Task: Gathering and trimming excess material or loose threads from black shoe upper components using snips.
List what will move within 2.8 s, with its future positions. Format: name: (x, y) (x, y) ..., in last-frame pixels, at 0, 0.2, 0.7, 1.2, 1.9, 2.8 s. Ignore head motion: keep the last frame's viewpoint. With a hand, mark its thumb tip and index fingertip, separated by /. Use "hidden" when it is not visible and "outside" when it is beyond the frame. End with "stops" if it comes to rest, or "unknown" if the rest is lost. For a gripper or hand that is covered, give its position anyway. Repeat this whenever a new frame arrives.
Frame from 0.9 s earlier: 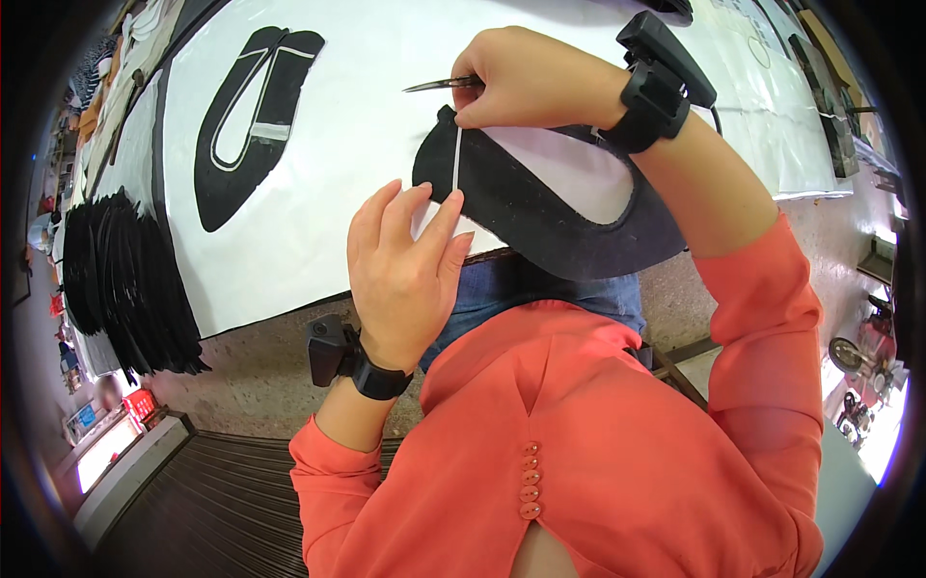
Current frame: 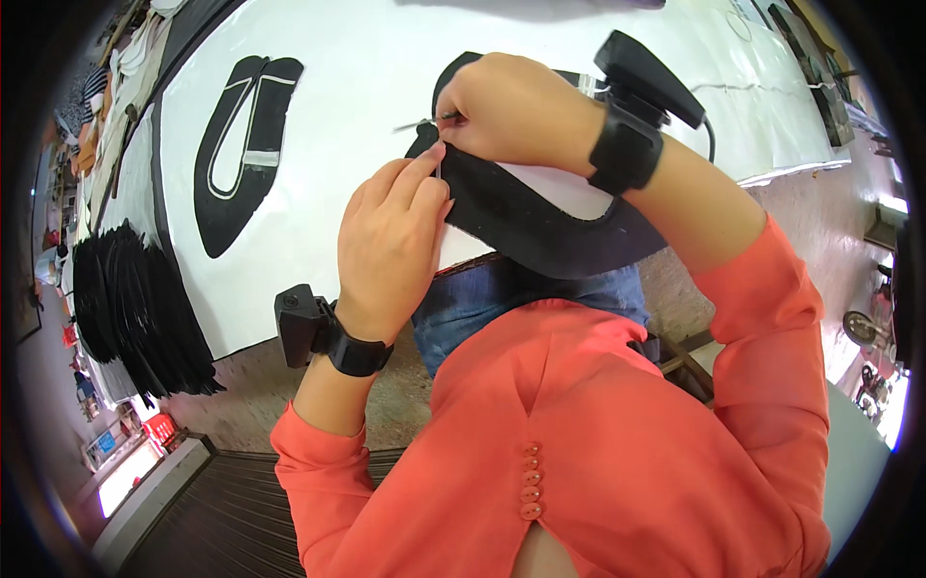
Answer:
black U-shaped shoe upper: (538, 228) (535, 229) (526, 246) (480, 203) (531, 222) (546, 219)
metal thread snips: (434, 121) (497, 133) (523, 220) (511, 225) (576, 182) (566, 157)
thin white tape strip: (440, 152) (443, 157) (474, 157) (475, 158) (494, 190) (505, 185)
left hand: (444, 202)/(435, 197) (437, 199)/(437, 194) (437, 198)/(437, 190) (432, 198)/(452, 161) (442, 251)/(435, 205) (498, 238)/(504, 204)
right hand: (459, 127)/(459, 115) (519, 131)/(505, 122) (545, 203)/(531, 191) (527, 231)/(542, 204) (580, 202)/(573, 164) (558, 180)/(577, 181)

